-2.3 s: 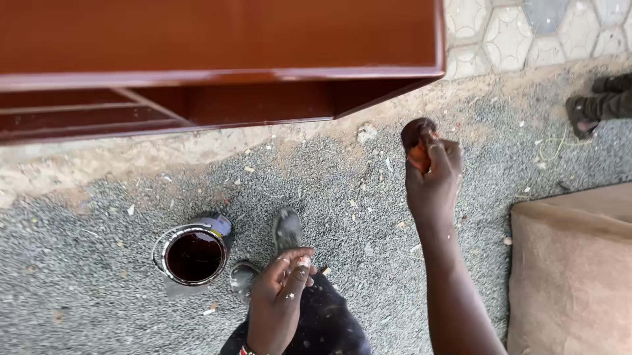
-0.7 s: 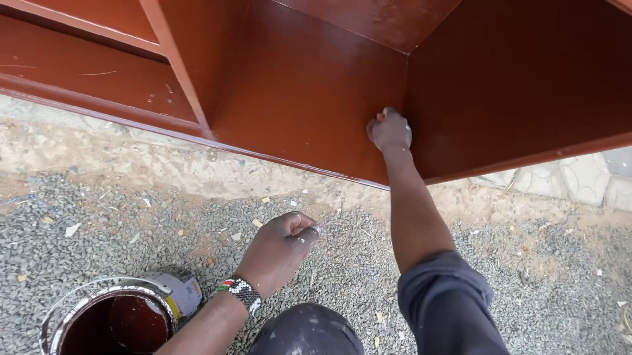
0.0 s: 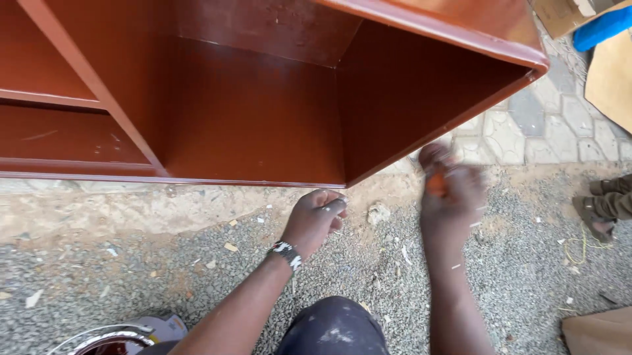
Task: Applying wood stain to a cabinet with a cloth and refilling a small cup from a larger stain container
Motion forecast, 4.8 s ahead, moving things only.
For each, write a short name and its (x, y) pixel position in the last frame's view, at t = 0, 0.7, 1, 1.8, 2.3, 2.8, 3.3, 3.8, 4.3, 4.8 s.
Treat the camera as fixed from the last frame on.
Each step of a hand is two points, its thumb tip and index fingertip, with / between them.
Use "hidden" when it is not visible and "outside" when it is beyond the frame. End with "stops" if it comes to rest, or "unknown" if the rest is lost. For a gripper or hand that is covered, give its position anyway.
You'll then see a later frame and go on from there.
orange stain-soaked cloth pad: (436, 170) (370, 174) (338, 198) (111, 341) outside (95, 343) (112, 289) (167, 160) (75, 62) (160, 62)
metal can of dark wood stain: (123, 342) (123, 342) (123, 342) outside outside outside (196, 249) (192, 267) stops
left hand: (343, 202)/(347, 207) (311, 205)/(311, 209) (289, 208)/(291, 211) outside (40, 351)/(57, 347) (64, 340)/(73, 342) (122, 286)/(118, 284) (134, 256)/(129, 230) (36, 231)/(53, 210) (44, 224)/(62, 206)
right hand: (438, 167)/(439, 186) (370, 171)/(369, 165) (340, 201)/(342, 189) (112, 348)/(110, 326) outside/(72, 353) (105, 345)/(84, 332) (111, 301)/(99, 285) (171, 173)/(170, 144) (84, 58)/(89, 64) (153, 47)/(164, 28)

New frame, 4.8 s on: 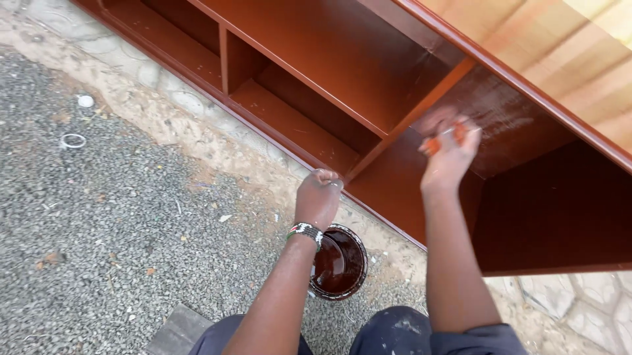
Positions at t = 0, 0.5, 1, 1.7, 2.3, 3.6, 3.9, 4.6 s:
orange stain-soaked cloth pad: (438, 133) (369, 214) (370, 217) (345, 216) (350, 265) (336, 188) (372, 206) (352, 208)
metal can of dark wood stain: (337, 261) (337, 261) (337, 261) (337, 261) (311, 257) (250, 222) stops
left hand: (339, 184)/(338, 179) (314, 182)/(318, 187) (308, 184)/(308, 185) (276, 232)/(275, 238) (282, 261)/(285, 256) (304, 220)/(296, 221) (320, 218)/(315, 221) (293, 192)/(293, 197)
right hand: (442, 125)/(457, 119) (365, 217)/(372, 205) (369, 213)/(374, 204) (351, 212)/(352, 219) (353, 258)/(350, 249) (342, 196)/(337, 185) (376, 207)/(372, 202) (354, 222)/(363, 207)

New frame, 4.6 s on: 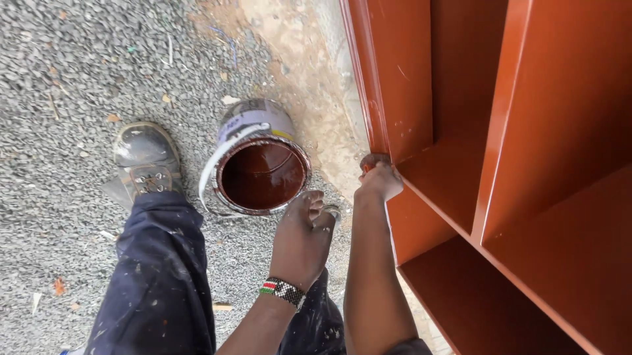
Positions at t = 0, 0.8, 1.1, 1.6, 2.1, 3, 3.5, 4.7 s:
orange stain-soaked cloth pad: (371, 164) outside (356, 59) (380, 193) (367, 188) (384, 96) (338, 55) outside
metal can of dark wood stain: (259, 163) (259, 163) (259, 163) (259, 163) (259, 163) (259, 163) (259, 163) outside
left hand: (327, 216)/(323, 198) (275, 145)/(283, 128) (304, 176)/(308, 160) (340, 238)/(337, 224) (339, 244)/(334, 230) (307, 190)/(308, 175) (230, 171)/(212, 148) outside
right hand: (361, 180)/(382, 170) outside (357, 76)/(353, 60) (379, 198)/(386, 186) (370, 190)/(377, 185) (388, 95)/(400, 93) (332, 50)/(339, 56) outside

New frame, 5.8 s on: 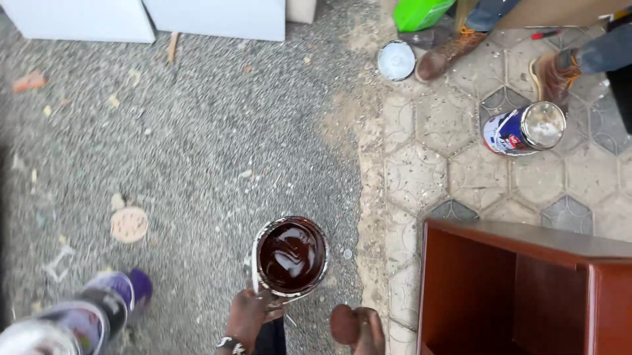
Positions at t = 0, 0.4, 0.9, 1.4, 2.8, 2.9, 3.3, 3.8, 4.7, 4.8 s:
orange stain-soaked cloth pad: (346, 325) (320, 250) (391, 144) (389, 99) (369, 43) (369, 40) (351, 13) outside (351, 13) (352, 9)
metal can of dark wood stain: (290, 256) (301, 161) (368, 71) (347, 33) (341, 21) stops
round metal can lid: (396, 61) (396, 61) (396, 61) (396, 61) (383, 82) (391, 66) (391, 59) (341, 28) (343, 7) (343, 7)
left hand: (272, 291)/(278, 293) (279, 184)/(282, 186) (357, 86)/(358, 92) (342, 60)/(338, 58) (372, 44)/(370, 50) (373, 41)/(372, 46) (353, 13)/(353, 19) outside (344, 10)/(342, 10) (345, 4)/(344, 4)
right hand: (359, 314)/(353, 314) (337, 245)/(331, 237) (378, 142)/(388, 138) (375, 93)/(382, 98) (365, 93)/(368, 90) (375, 78)/(377, 74) (407, 72)/(413, 68) (368, 35)/(371, 33) (359, 15)/(362, 17) (359, 14)/(362, 15)

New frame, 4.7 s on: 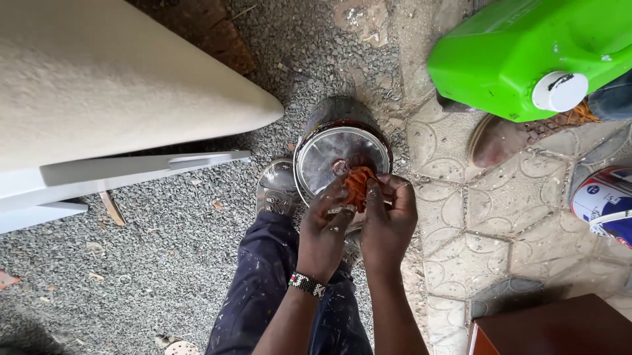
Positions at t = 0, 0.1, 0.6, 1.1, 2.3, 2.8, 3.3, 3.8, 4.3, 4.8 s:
orange stain-soaked cloth pad: (358, 183) (359, 180) (370, 168) (370, 168) (370, 168) (370, 168) (370, 168) hidden hidden hidden
green plastic jug with white cap: (528, 59) (528, 59) (528, 59) (532, 67) (448, 63) (418, 47) (418, 47) (418, 47) hidden hidden
left hand: (347, 203)/(342, 174) (348, 201)/(342, 168) (353, 184)/(331, 145) (461, 151)/(447, 136) (477, 113)/(448, 104) (491, 215)/(481, 226) (500, 339)/(480, 329) outside outside outside
right hand: (373, 184)/(380, 179) (375, 182)/(380, 177) (447, 161)/(445, 175) (563, 104)/(554, 83) (513, 122)/(538, 91) (495, 260)/(502, 255) outside outside outside outside

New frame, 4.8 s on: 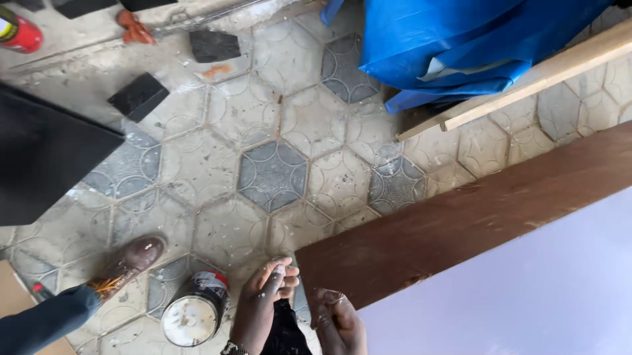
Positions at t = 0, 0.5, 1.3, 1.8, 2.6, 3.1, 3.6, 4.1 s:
blue plastic chair draped with blue tarp: (474, 49) (474, 49) (455, 20) (454, 50) (344, 12) (325, 10) (310, 16) (362, 39)
left hand: (278, 270)/(289, 260) (328, 166)/(332, 168) outside/(381, 11) outside (398, 15)/outside (491, 68)/(505, 36) (434, 112)/(424, 123) (312, 77)/(274, 97)
right hand: (319, 303)/(312, 293) (461, 123)/(480, 132) (482, 59)/(478, 70) (523, 46)/(590, 27) (411, 75)/(451, 98) (460, 106)/(468, 94) (436, 129)/(438, 124) (402, 79)/(431, 87)

